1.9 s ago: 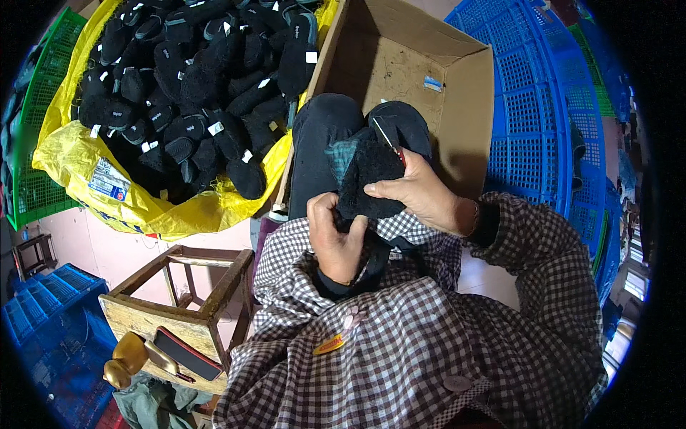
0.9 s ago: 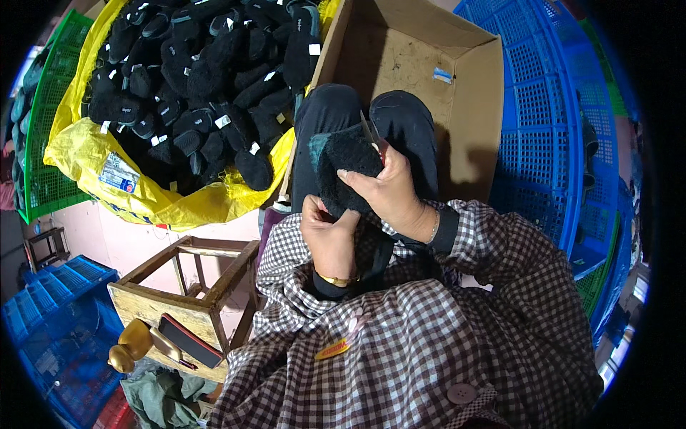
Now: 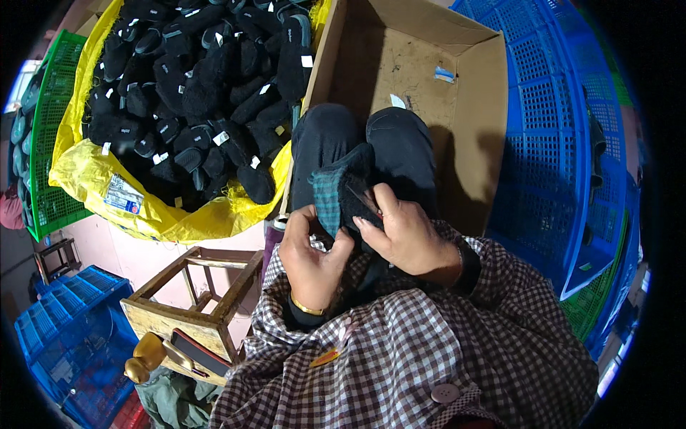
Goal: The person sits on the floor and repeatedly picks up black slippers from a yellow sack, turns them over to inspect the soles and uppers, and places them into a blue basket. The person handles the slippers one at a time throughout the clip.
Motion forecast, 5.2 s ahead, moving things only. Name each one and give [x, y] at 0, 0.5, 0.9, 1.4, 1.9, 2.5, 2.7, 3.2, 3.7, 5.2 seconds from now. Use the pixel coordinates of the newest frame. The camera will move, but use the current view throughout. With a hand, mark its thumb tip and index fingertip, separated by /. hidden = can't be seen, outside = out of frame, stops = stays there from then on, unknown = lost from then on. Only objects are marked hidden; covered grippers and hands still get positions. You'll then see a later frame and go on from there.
black fleece slipper with green plaid upper: [345, 193] [352, 197] [352, 186] [395, 232] [399, 221] [401, 218] [402, 221] [403, 217] [403, 176] [390, 135]
red-handled thread snips: [367, 201] [372, 182] [366, 180] hidden hidden hidden hidden hidden hidden hidden
left hand: [341, 230]/[321, 215] [379, 236]/[358, 215] [365, 227]/[319, 191] [367, 256]/[390, 203] [380, 252]/[386, 187] [383, 244]/[384, 192] [385, 249]/[386, 197] [379, 224]/[384, 193] [383, 180]/[380, 149] [365, 119]/[359, 97]
right hand: [354, 221]/[375, 203] [364, 209]/[364, 166] [354, 198]/[362, 180] [400, 247]/[405, 191] [410, 237]/[412, 186] [411, 234]/[413, 185] [415, 236]/[417, 188] [414, 214]/[420, 180] [415, 160]/[420, 133] [386, 172]/[404, 165]

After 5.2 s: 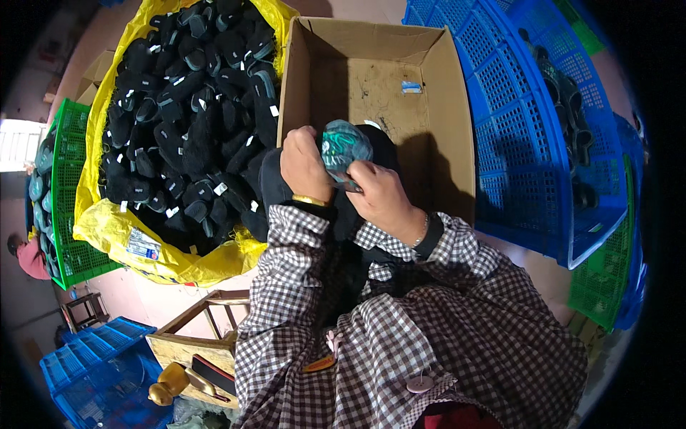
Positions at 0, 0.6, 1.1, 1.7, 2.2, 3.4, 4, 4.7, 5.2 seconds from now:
black fleece slipper with green plaid upper: [343, 156] [349, 182] [366, 205] [360, 216] [360, 211] [353, 224] [350, 222] [354, 213] [365, 222]
red-handled thread snips: hidden [362, 203] [384, 158] [380, 164] [386, 164] [376, 179] [378, 179] [384, 171] [412, 160]
left hand: [323, 148]/[312, 132] [334, 178]/[328, 155] [358, 210]/[356, 184] [354, 249]/[365, 227] [382, 222]/[390, 194] [371, 239]/[376, 212] [373, 234]/[383, 203] [376, 220]/[387, 191] [315, 263]/[299, 238]
right hand: [347, 186]/[357, 176] [353, 211]/[360, 198] [377, 163]/[381, 159] [383, 168]/[380, 179] [387, 168]/[383, 178] [371, 184]/[376, 188] [371, 186]/[380, 189] [377, 178]/[382, 182] [405, 168]/[398, 176]

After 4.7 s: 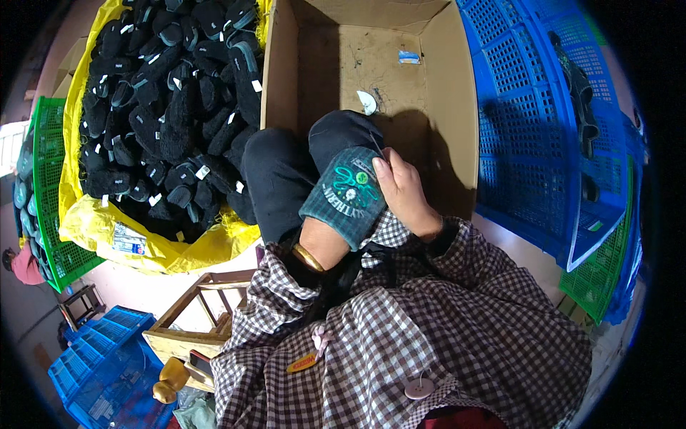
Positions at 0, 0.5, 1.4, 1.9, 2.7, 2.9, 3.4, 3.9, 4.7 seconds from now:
black fleece slipper with green plaid upper: [347, 198] [359, 206] [444, 134] hidden hidden hidden hidden hidden hidden
black fleece slipper with green plaid upper: [242, 202] [242, 202] [242, 202] [260, 205] [224, 220] [263, 228] [353, 200] [370, 220] [373, 225]
red-handled thread snips: [381, 152] [411, 141] [515, 119] [470, 124] [406, 151] [339, 153] [412, 147] [407, 193] [407, 202]
left hand: [371, 206]/[384, 175] [306, 253]/[289, 228] [232, 216]/[239, 200] [251, 204]/[243, 206] [214, 243]/[220, 231] [243, 252]/[219, 234] [267, 225]/[281, 209] [381, 219]/[375, 200] [373, 201]/[366, 192]
right hand: [373, 161]/[377, 163] [404, 150]/[395, 157] [517, 144]/[513, 126] [449, 135]/[439, 142] [384, 157]/[377, 169] [345, 144]/[326, 176] [388, 189]/[384, 158] [390, 219]/[387, 187] [385, 225]/[388, 196]

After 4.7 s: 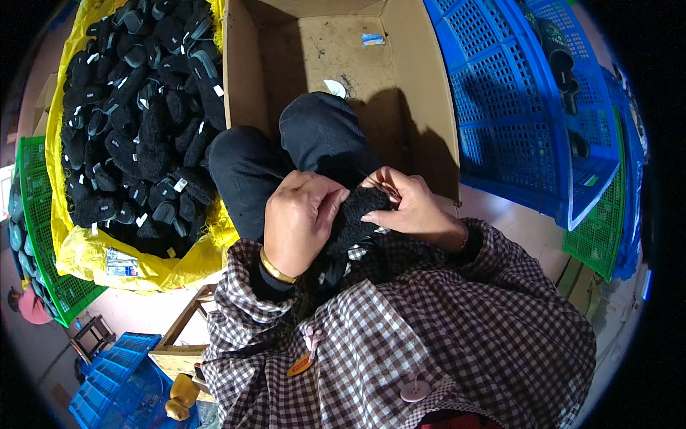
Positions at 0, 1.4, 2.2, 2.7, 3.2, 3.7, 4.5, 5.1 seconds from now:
black fleece slipper with green plaid upper: [352, 220] [341, 217] [327, 155] [337, 166] [325, 186] [307, 183] [296, 194] [285, 177]
red-handled thread snips: [384, 190] [381, 181] [354, 74] [381, 149] [355, 200] [332, 175] [310, 142] [324, 122]
left hand: [343, 194]/[334, 186] [286, 148]/[301, 158] [280, 169]/[270, 180] [309, 165]/[309, 167] [301, 164]/[303, 169] [289, 177]/[277, 177] [304, 256]/[273, 211] [281, 228]/[270, 202]
right hand: [363, 218]/[363, 186] [370, 198]/[373, 172] [354, 92]/[347, 102] [357, 177]/[378, 142] [339, 223]/[348, 181] [314, 205]/[323, 175] [294, 184]/[293, 161] [294, 156]/[299, 141]

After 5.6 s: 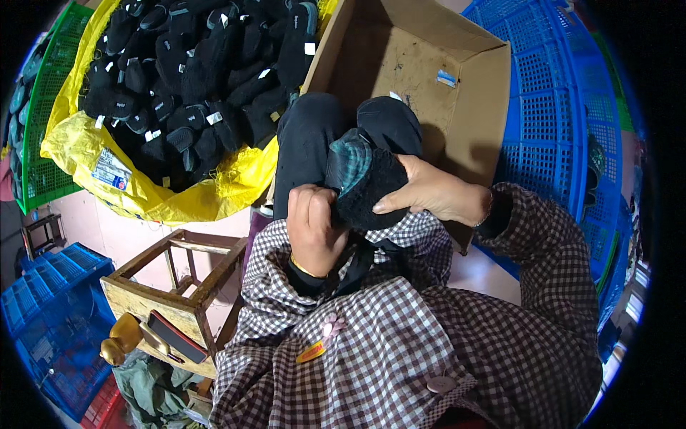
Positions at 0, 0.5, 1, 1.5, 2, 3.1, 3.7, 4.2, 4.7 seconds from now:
black fleece slipper with green plaid upper: [362, 180] [347, 182] [335, 180] [369, 149] [366, 154] [336, 160] [320, 159] [335, 154] [365, 227]
red-handled thread snips: [394, 141] [378, 155] [365, 154] [407, 136] [401, 149] [360, 139] [342, 135] [360, 136] [386, 195]
left hand: [337, 222]/[331, 196] [332, 226]/[316, 213] [324, 208]/[295, 186] [358, 161]/[346, 141] [359, 164]/[335, 144] [336, 220]/[322, 179] [323, 204]/[311, 179] [348, 192]/[314, 150] [327, 253]/[357, 197]
right hand: [374, 208]/[363, 169] [350, 200]/[349, 165] [331, 194]/[336, 167] [376, 157]/[387, 148] [381, 179]/[375, 166] [336, 175]/[331, 144] [328, 170]/[331, 138] [338, 162]/[347, 135] [379, 257]/[374, 179]

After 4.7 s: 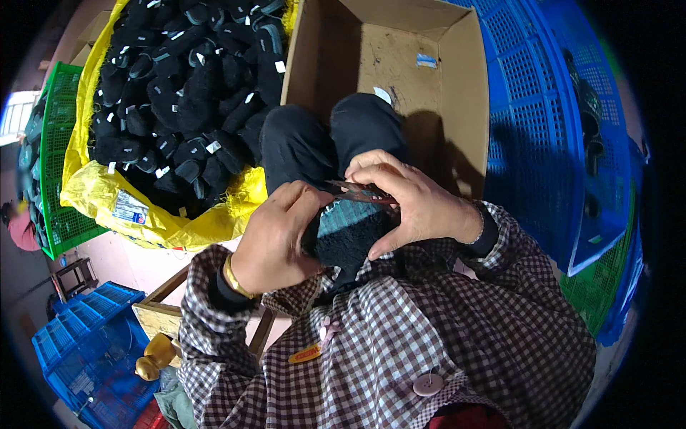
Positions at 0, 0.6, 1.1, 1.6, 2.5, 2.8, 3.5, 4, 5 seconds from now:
black fleece slipper with green plaid upper: [348, 228] [366, 219] [366, 213] [367, 215] [370, 160] [352, 125] [349, 161] [336, 152] [363, 196]
red-handled thread snips: [364, 193] [370, 188] [374, 190] [378, 198] [397, 123] [387, 146] [365, 153] [341, 197] [397, 149]
left hand: [318, 258]/[333, 201] [346, 240]/[348, 192] [339, 231]/[342, 191] [336, 242]/[342, 193] [351, 155]/[340, 117] [333, 118]/[315, 88] [330, 171]/[317, 131] [306, 121]/[308, 105] [322, 208]/[329, 185]
right hand: [368, 256]/[349, 180] [376, 228]/[376, 175] [373, 215]/[378, 172] [378, 219]/[380, 179] [367, 129]/[386, 118] [373, 157]/[384, 151] [364, 164]/[376, 152] [338, 203]/[340, 189] [376, 152]/[389, 153]

